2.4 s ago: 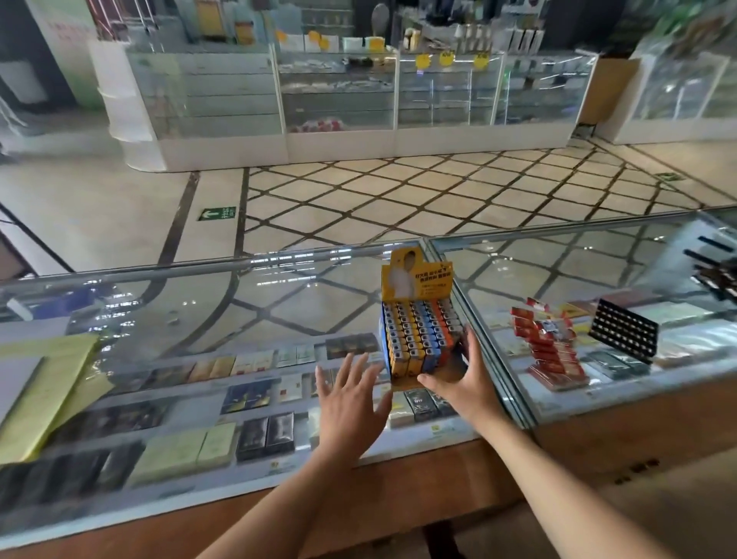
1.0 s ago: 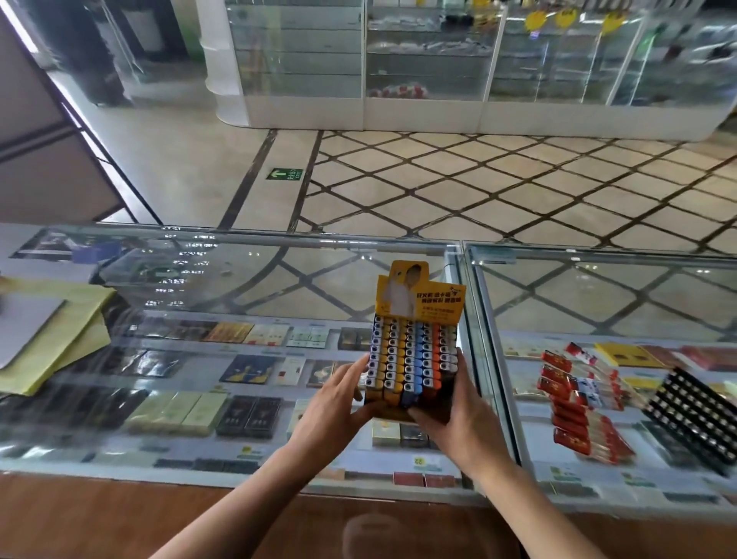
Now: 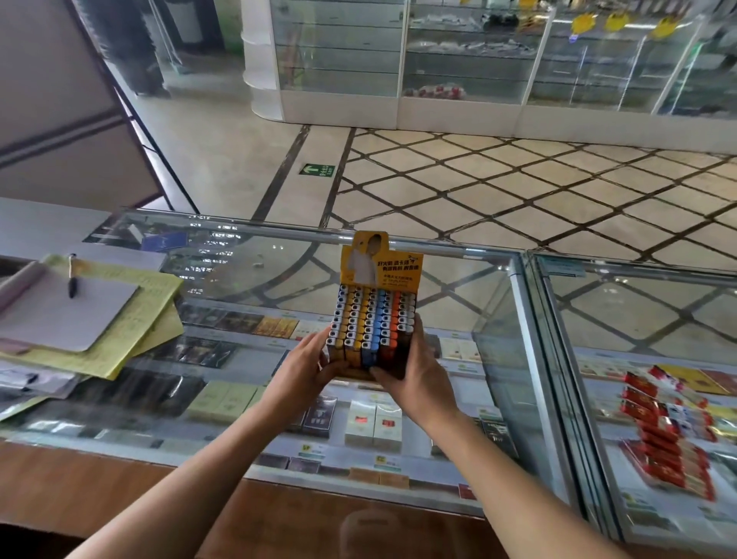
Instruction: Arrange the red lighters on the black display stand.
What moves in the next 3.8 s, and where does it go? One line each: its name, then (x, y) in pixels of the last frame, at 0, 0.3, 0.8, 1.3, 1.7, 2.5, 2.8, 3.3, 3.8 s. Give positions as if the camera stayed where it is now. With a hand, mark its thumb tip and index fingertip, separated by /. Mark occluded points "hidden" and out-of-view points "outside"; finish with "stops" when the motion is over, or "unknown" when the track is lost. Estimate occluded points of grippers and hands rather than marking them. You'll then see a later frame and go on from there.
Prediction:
left hand: (344, 365)/(345, 328) (352, 366)/(346, 330) (351, 346)/(326, 288) (493, 226)/(492, 137) (710, 200)/outside outside outside (730, 451)/(720, 406) (717, 412)/(697, 368)
right hand: (371, 371)/(409, 313) (371, 371)/(412, 313) (400, 365)/(430, 309) (571, 245)/(613, 173) outside outside outside outside outside

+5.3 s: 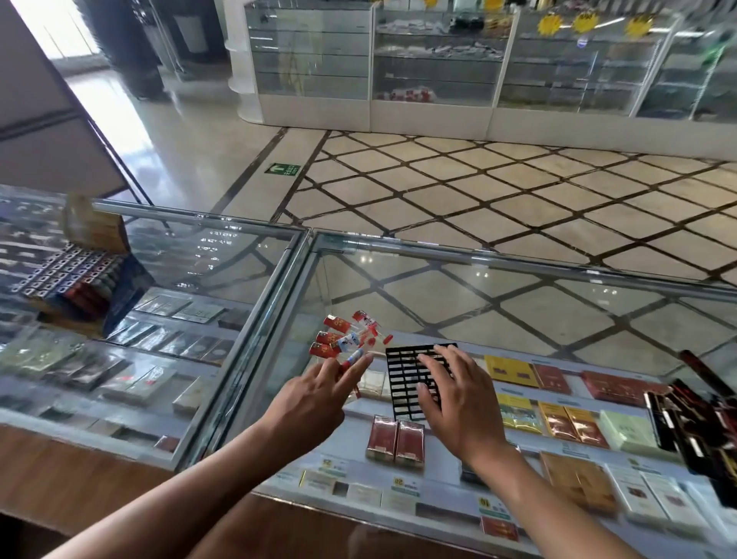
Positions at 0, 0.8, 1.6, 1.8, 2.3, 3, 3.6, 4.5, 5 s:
black grid display stand: (419, 380) (422, 385) (410, 392) stops
bunch of red lighters: (343, 386) (357, 383) (371, 380) (371, 377) (364, 388) (369, 387) (361, 383) (373, 392) (372, 393)
red lighter: hidden hidden (387, 384) (393, 373) (399, 346) (416, 336) (401, 335) stops
red lighter: hidden hidden hidden hidden hidden hidden (388, 379) (408, 342) (408, 341)
left hand: (332, 408)/(367, 349) (374, 391)/(380, 360) (388, 368)/(401, 359) (387, 374)/(392, 357) (381, 379)/(381, 356) (377, 373)/(388, 364) (374, 364)/(387, 358) (385, 375)/(399, 370) (388, 379)/(400, 370)
right hand: (424, 383)/(428, 358) (426, 385)/(431, 360) (386, 405)/(399, 388) (404, 385)/(410, 384) (406, 344)/(409, 332) (416, 350)/(419, 334) (384, 398)/(391, 376) (421, 343)/(424, 330) (420, 342)/(423, 329)

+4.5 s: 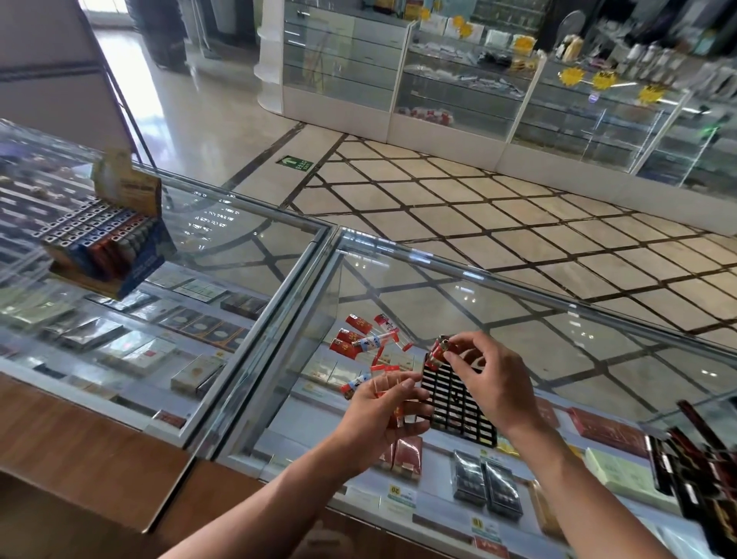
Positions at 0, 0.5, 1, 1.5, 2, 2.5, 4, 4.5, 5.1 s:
red lighter: hidden hidden hidden (410, 393) (406, 375) (426, 378) (440, 361) stops
left hand: (413, 382)/(423, 379) (415, 386)/(425, 379) (416, 387)/(426, 380) (428, 399)/(436, 402) (412, 385)/(419, 390) (419, 392)/(430, 386) (416, 391)/(422, 396) stops
right hand: (449, 356)/(453, 343) (447, 355)/(451, 342) (450, 353)/(455, 343) (419, 373)/(420, 373) (442, 384)/(439, 381) (433, 394)/(434, 385) (440, 372)/(445, 360) (439, 371)/(447, 365) (446, 369)/(456, 367)

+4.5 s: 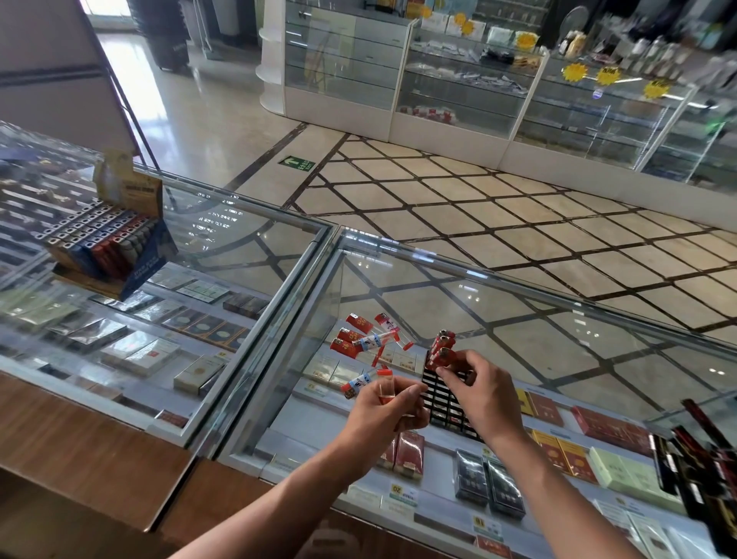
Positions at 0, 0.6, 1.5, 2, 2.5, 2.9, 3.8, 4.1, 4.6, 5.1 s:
red lighter: hidden hidden (405, 384) (411, 395) (417, 374) (431, 375) (441, 361) stops
left hand: (416, 390)/(422, 395) (418, 393)/(424, 397) (429, 398)/(434, 404) (435, 408)/(435, 406) (414, 386)/(416, 378) (429, 398)/(423, 394) (372, 406)/(386, 392) (370, 404)/(385, 392) (365, 399)/(381, 382) (367, 377)/(385, 339)
right hand: (440, 370)/(448, 364) (446, 368)/(457, 366) (405, 384)/(402, 374) (421, 376)/(414, 365) (429, 404)/(435, 400) (422, 384)/(427, 373) (455, 367)/(455, 354) (448, 367)/(447, 354) (447, 367)/(449, 349) (454, 373)/(455, 360)

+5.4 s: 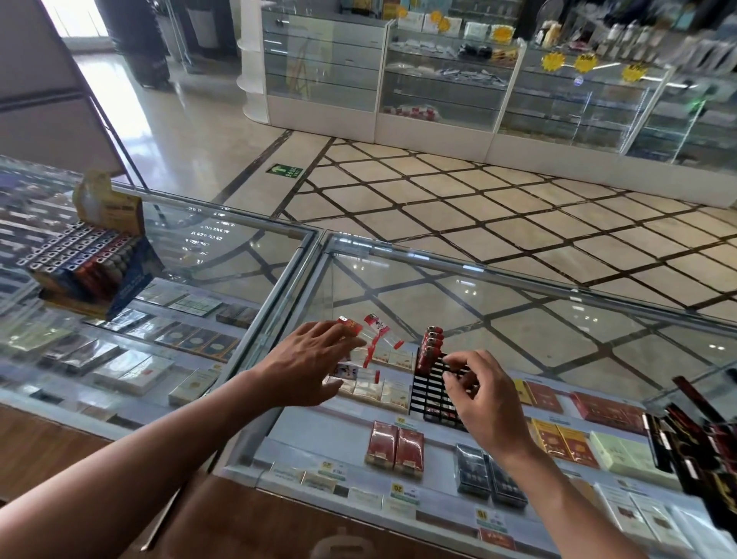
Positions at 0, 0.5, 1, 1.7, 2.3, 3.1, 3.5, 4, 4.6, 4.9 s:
red lighter with blue-white print: (355, 373) (355, 373) (366, 375) (412, 384) (443, 371) (454, 339) stops
red lighter with blue-white print: hidden hidden hidden hidden hidden hidden hidden hidden (392, 400) (402, 388)
red lighter: hidden hidden hidden (383, 385) (368, 375) (366, 374) (367, 375) (372, 377) (379, 391) (383, 397)
left hand: (344, 384)/(362, 338) (350, 382)/(369, 338) (351, 382)/(364, 353) (416, 403)/(404, 409) (384, 373)/(387, 400) (384, 376)/(381, 398) (386, 380)/(379, 400) (394, 386)/(379, 405) (419, 414)/(418, 418) (413, 406)/(402, 406)
right hand: (447, 375)/(445, 362) (446, 377)/(445, 364) (440, 383)/(438, 369) (419, 405)/(409, 366) (426, 391)/(430, 399) (445, 354)/(449, 341) (439, 355)/(445, 348) (451, 364)/(460, 349) (390, 394)/(391, 386) (423, 373)/(420, 363)

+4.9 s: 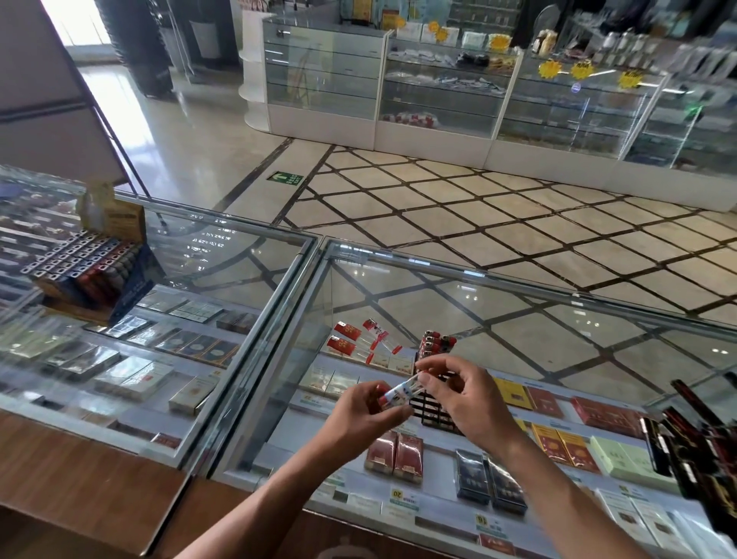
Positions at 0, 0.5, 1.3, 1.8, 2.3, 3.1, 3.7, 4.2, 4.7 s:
red lighter with blue-white print: (400, 392) (400, 381) (449, 357) (451, 354) (446, 353) stops
red lighter: (381, 401) (371, 381) (376, 387) (374, 387) (375, 387) (385, 397) (390, 401) (382, 388) (386, 389)
left hand: (411, 410)/(400, 410) (399, 390)/(396, 394) (395, 394)/(400, 396) (391, 394)/(399, 395) (391, 392)/(398, 395) (398, 407)/(407, 409) (402, 407)/(402, 415) (389, 394)/(390, 400) (404, 410)/(402, 399)
right hand: (421, 377)/(418, 367) (409, 405)/(415, 404) (448, 376)/(451, 370) (443, 366)/(452, 353) (443, 367)/(453, 356) (417, 400)/(424, 397) (417, 393)/(417, 388) (405, 403)/(406, 405) (386, 394)/(392, 385)

